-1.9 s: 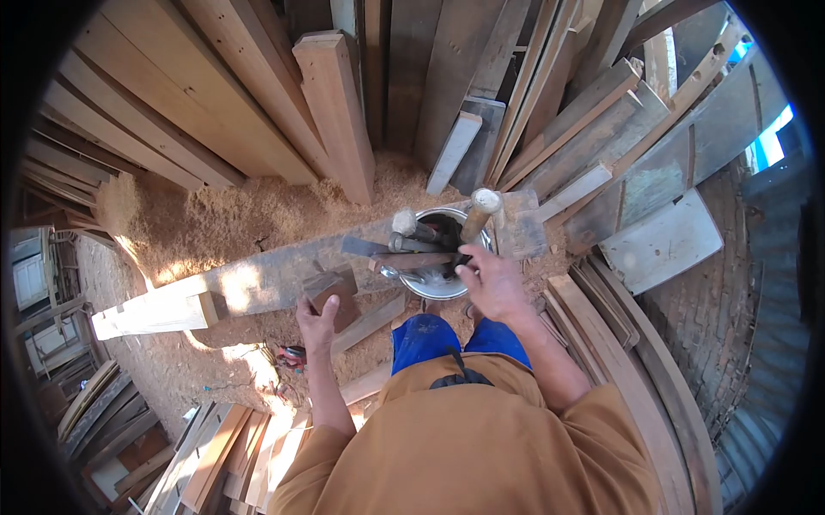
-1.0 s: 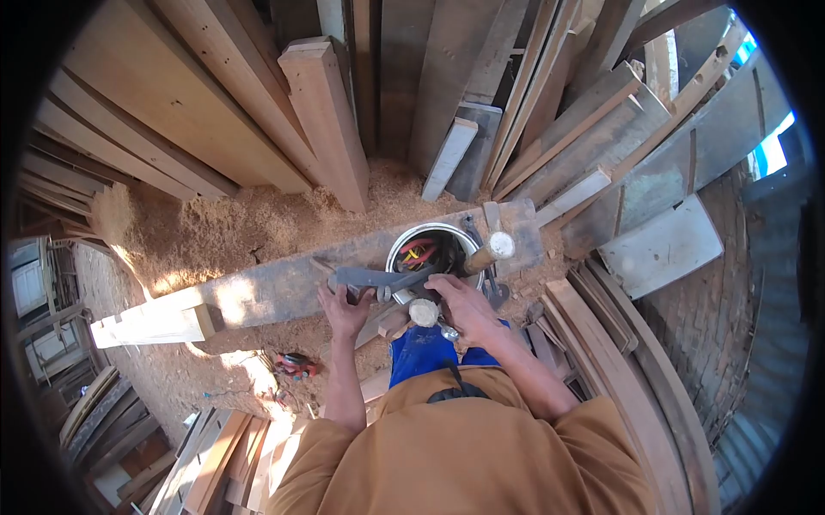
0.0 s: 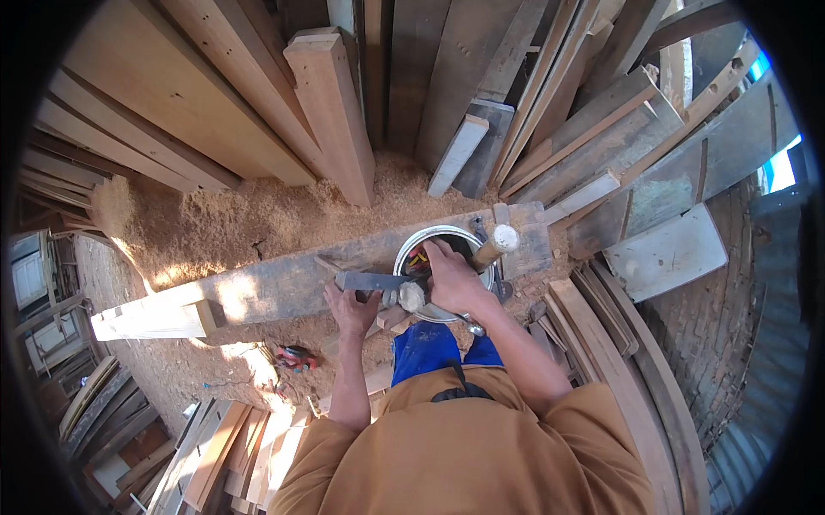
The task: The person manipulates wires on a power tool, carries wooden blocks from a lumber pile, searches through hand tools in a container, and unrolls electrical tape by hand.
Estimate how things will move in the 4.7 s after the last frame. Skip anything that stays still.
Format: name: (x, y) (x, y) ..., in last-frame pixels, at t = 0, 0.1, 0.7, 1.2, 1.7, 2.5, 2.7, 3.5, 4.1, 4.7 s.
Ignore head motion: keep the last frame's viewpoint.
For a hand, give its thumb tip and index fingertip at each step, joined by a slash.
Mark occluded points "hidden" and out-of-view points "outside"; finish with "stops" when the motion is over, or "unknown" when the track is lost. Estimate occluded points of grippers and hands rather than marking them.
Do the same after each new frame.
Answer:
large hammer with thick wooden handle: (492, 248) (492, 248) (492, 248) (492, 248) (492, 248) (430, 312) (421, 305) stops
small hammer with pale handle end: (412, 296) (412, 296) (425, 308) (437, 312) (406, 255) stops
try square with brown wooden stock: (393, 315) (393, 315) (393, 315) (408, 312) (407, 300) stops
right hand: (438, 279)/(429, 248) (438, 277)/(421, 251) (448, 295)/(424, 274) (450, 324)/(439, 287) (510, 293)/(523, 266) (457, 288)/(452, 272) (459, 277)/(460, 267) (442, 265)/(450, 261) (438, 270)/(449, 260) (445, 265)/(451, 263)

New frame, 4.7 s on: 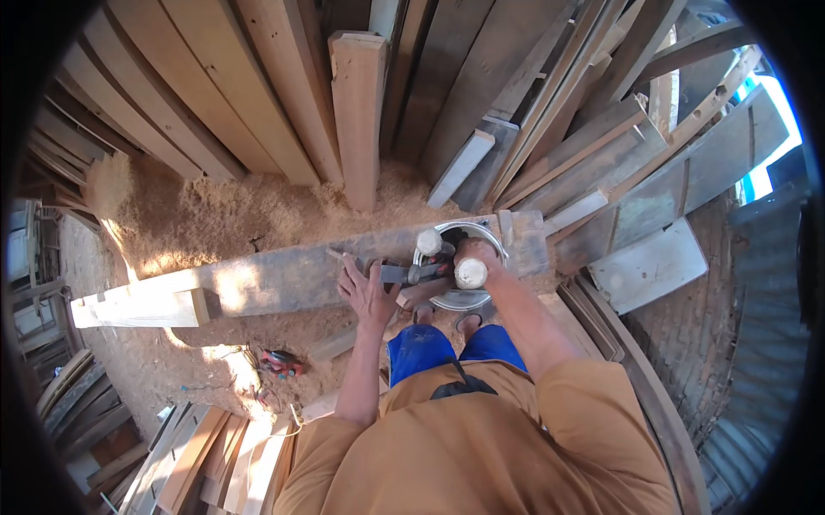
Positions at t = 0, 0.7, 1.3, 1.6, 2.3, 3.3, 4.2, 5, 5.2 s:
white tool bucket: (459, 263) (462, 262) (462, 262) (459, 262) (440, 270) (448, 275) (467, 264) stops
try square with brown wooden stock: (420, 294) (421, 289) (419, 291) (419, 296) hidden hidden (439, 307) stops
roll of black electrical tape: hidden hidden hidden hidden hidden hidden (529, 264) (482, 307) (481, 310)
left hand: (396, 286)/(379, 264) (452, 305)/(434, 281) (446, 304)/(433, 281) (448, 304)/(433, 299) (451, 304)/(419, 275) (451, 306)/(417, 283) (442, 314)/(418, 299) (480, 304)/(485, 290) (474, 305)/(483, 295)
right hand: (457, 260)/(462, 259) (452, 256)/(458, 255) (450, 257)/(455, 253) (457, 266)/(460, 264) (452, 260)/(447, 252) (453, 265)/(449, 260) (545, 264)/(540, 265) (513, 312)/(516, 305) (497, 322)/(500, 323)

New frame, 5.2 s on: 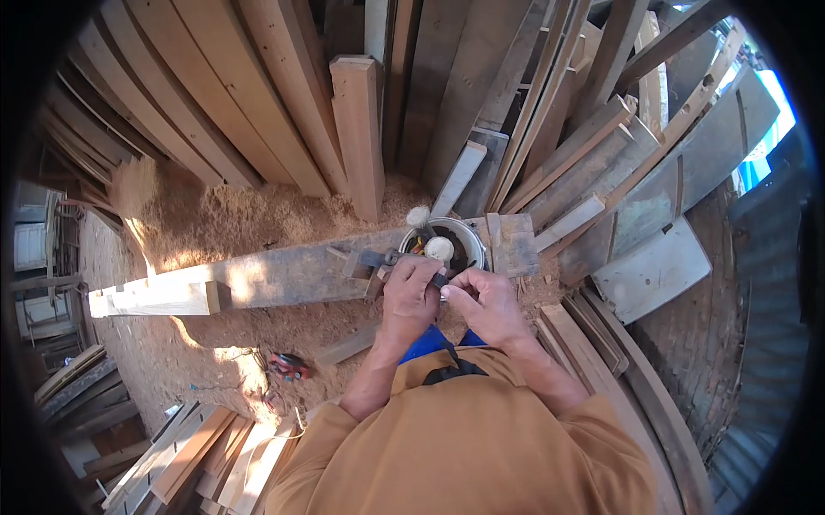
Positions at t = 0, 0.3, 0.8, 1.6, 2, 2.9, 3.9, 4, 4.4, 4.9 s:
roll of black electrical tape: (438, 281) (436, 286) (433, 282) (432, 285) (439, 288) (434, 286) (437, 303) (439, 306) (443, 302) (446, 304)
left hand: (434, 279)/(439, 267) (431, 285)/(439, 271) (429, 281)/(432, 269) (430, 286)/(433, 272) (435, 291)/(440, 274) (431, 286)/(432, 275) (442, 299)/(431, 294) (446, 305)/(436, 295) (442, 309)/(444, 302) (451, 306)/(449, 298)
right hand: (451, 290)/(457, 294) (450, 288)/(454, 289) (445, 285)/(445, 291) (450, 290)/(450, 296) (451, 292)/(453, 294) (449, 296)/(450, 298) (455, 301)/(451, 295) (455, 303)/(450, 295) (463, 304)/(457, 296) (464, 303)/(466, 297)

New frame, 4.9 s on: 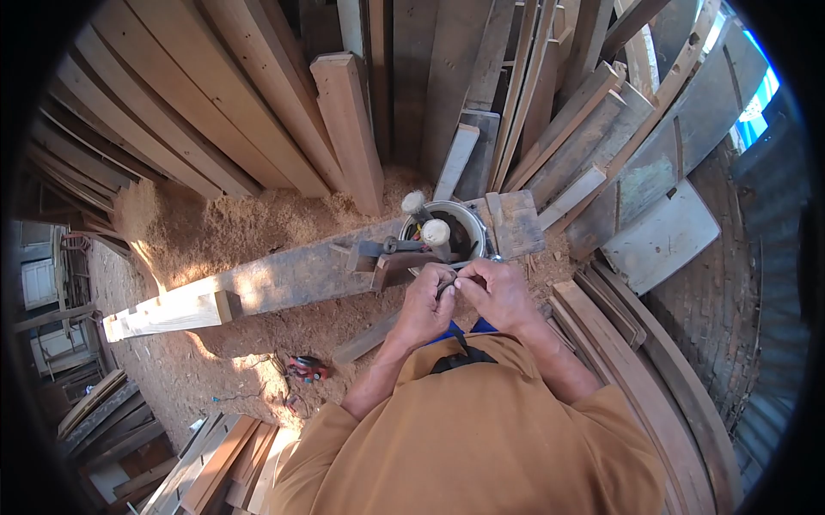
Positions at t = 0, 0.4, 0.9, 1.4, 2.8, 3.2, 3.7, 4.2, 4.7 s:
roll of black electrical tape: (446, 286) (446, 285) (449, 283) (448, 271) (481, 277) (476, 289) (473, 287) (475, 293) (504, 277)
left hand: (452, 288)/(449, 280) (450, 290)/(450, 283) (452, 285)/(451, 277) (436, 268)/(445, 273) (469, 254)/(485, 267) (479, 274)/(487, 285) (467, 276)/(481, 280) (471, 276)/(488, 281) (491, 293)/(496, 272)
right hand: (464, 283)/(466, 277) (464, 280)/(466, 279) (465, 276)/(468, 275) (470, 275)/(464, 271) (492, 292)/(493, 269) (497, 282)/(488, 270) (492, 296)/(492, 288) (496, 300)/(483, 280) (509, 286)/(497, 277)

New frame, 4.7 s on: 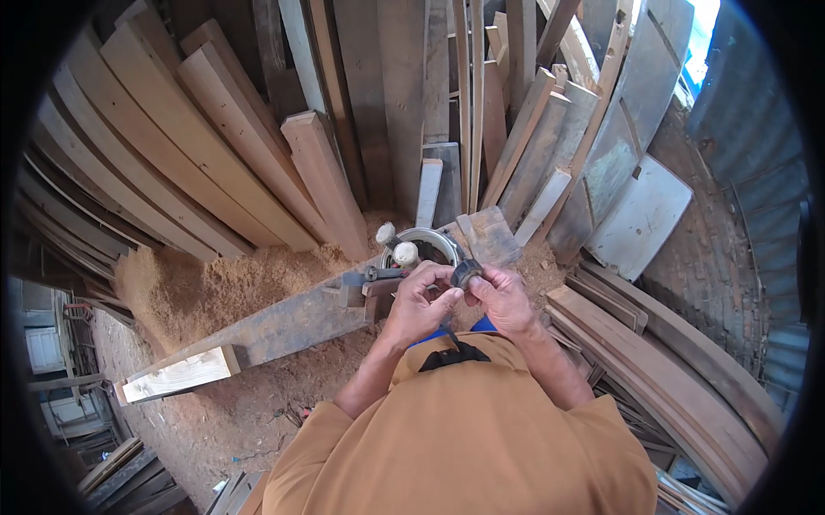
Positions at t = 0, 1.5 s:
roll of black electrical tape: (465, 274) (454, 293)

